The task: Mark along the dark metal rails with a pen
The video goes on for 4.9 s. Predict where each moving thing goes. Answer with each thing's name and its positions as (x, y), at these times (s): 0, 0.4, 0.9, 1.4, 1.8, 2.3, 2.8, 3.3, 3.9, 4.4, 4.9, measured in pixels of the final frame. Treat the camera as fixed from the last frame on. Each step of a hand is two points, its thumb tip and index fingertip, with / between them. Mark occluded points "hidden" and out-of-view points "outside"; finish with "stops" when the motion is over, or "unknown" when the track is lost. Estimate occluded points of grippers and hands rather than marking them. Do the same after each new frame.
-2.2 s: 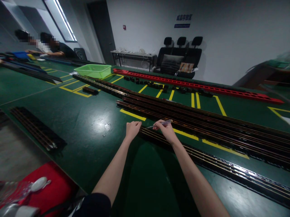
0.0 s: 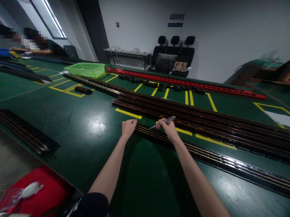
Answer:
silver marking pen: (163, 123) (163, 123) (166, 126) (169, 126) (170, 127) (171, 126) (171, 126) (170, 127) (170, 127) (173, 128) (175, 128)
bundle of dark metal rails: (193, 151) (192, 151) (203, 156) (203, 156) (202, 155) (202, 155) (202, 155) (204, 155) (203, 154) (205, 156) (205, 157)
left hand: (136, 119)/(135, 127) (135, 119)/(135, 126) (146, 124)/(148, 123) (147, 125)/(148, 128) (147, 125)/(148, 128) (147, 125)/(148, 128) (146, 125)/(147, 128) (143, 124)/(145, 128) (143, 124)/(143, 127) (149, 127)/(148, 129) (149, 127)/(148, 129)
right hand: (157, 120)/(157, 125) (157, 120)/(158, 125) (162, 123)/(161, 127) (165, 123)/(163, 128) (166, 124)/(165, 128) (168, 124)/(166, 128) (166, 123)/(165, 128) (165, 123)/(163, 128) (166, 124)/(164, 128) (168, 125)/(167, 129) (171, 125)/(169, 129)

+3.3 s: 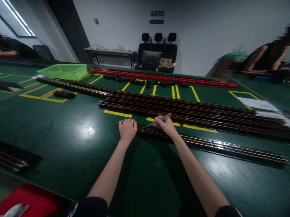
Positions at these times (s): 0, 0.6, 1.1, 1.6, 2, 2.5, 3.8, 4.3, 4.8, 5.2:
bundle of dark metal rails: (191, 142) (190, 141) (192, 142) (192, 143) (192, 143) (189, 142) (188, 141) (187, 141) (183, 140) (183, 140)
left hand: (134, 122)/(136, 125) (134, 122)/(134, 125) (140, 124)/(140, 126) (140, 124)/(140, 126) (139, 124)/(139, 126) (137, 123)/(137, 125) (141, 124)/(141, 126) (140, 123)/(140, 125) (138, 123)/(138, 125) (138, 123)/(138, 125)
right hand: (154, 118)/(153, 123) (155, 118)/(154, 123) (157, 119)/(157, 124) (160, 119)/(159, 123) (160, 119)/(158, 123) (156, 118)/(156, 123) (155, 119)/(155, 123) (155, 119)/(155, 123) (158, 119)/(157, 123) (159, 119)/(159, 123)

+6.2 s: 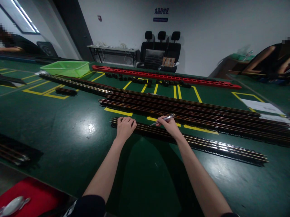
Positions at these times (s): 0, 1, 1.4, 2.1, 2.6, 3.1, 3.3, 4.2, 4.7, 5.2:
silver marking pen: (162, 121) (162, 120) (163, 121) (165, 120) (161, 121) (162, 121) (162, 121) (167, 122) (168, 122) (170, 122)
bundle of dark metal rails: (180, 139) (179, 139) (175, 138) (173, 138) (169, 136) stops
left hand: (135, 121)/(135, 123) (143, 123)/(143, 125) (140, 123)/(140, 124) (138, 122)/(138, 124) (135, 121)/(136, 123) (143, 124)/(143, 125) stops
right hand: (157, 118)/(157, 123) (157, 118)/(157, 122) (158, 119)/(158, 123) (159, 118)/(159, 123) (156, 119)/(156, 123) (157, 118)/(156, 123) (157, 119)/(156, 123) (162, 119)/(162, 124) (164, 120)/(164, 124) (166, 120)/(165, 124)

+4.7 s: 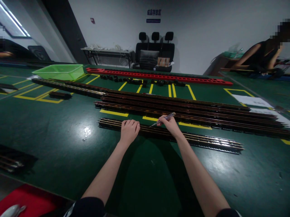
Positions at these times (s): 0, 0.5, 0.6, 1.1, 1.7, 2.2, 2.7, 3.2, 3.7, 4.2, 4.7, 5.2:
bundle of dark metal rails: (164, 134) (164, 134) (165, 134) (165, 134) (159, 132) (159, 133) (159, 132) (159, 132) (158, 132) (158, 133) (155, 132) (151, 131)

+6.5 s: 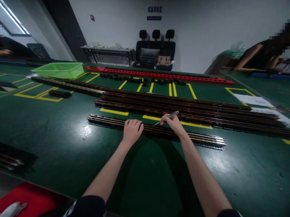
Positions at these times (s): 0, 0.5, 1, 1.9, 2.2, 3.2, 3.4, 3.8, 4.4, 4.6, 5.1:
bundle of dark metal rails: (150, 130) (151, 130) (146, 129) (143, 128) (143, 129) (143, 129) (143, 129) (143, 129) (138, 128) (135, 127) (135, 127)
left hand: (142, 124)/(142, 124) (142, 124)/(142, 124) (138, 122)/(137, 123) (143, 124)/(143, 123) (143, 124)/(143, 123) (143, 124)/(142, 124) (143, 123)/(142, 124) (143, 124)/(142, 124) (139, 122)/(139, 123) (136, 122)/(137, 122) (140, 123)/(141, 123)

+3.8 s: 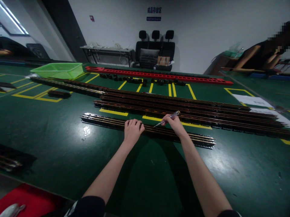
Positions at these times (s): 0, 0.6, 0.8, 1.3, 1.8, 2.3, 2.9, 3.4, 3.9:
silver marking pen: (167, 119) (165, 119) (162, 120) (161, 119) (160, 119) (158, 120) (161, 120) (163, 119) (166, 119)
bundle of dark metal rails: (142, 129) (138, 128) (135, 128) stops
left hand: (142, 124)/(141, 124) (138, 123)/(138, 123) (136, 122)/(136, 123) (139, 123)/(140, 123) stops
right hand: (164, 118)/(163, 121) (160, 117)/(160, 121) (157, 118)/(157, 122) (155, 117)/(155, 121) (155, 117)/(154, 121) (153, 118)/(152, 122) (156, 117)/(155, 122) (158, 117)/(158, 122) (162, 117)/(161, 121)

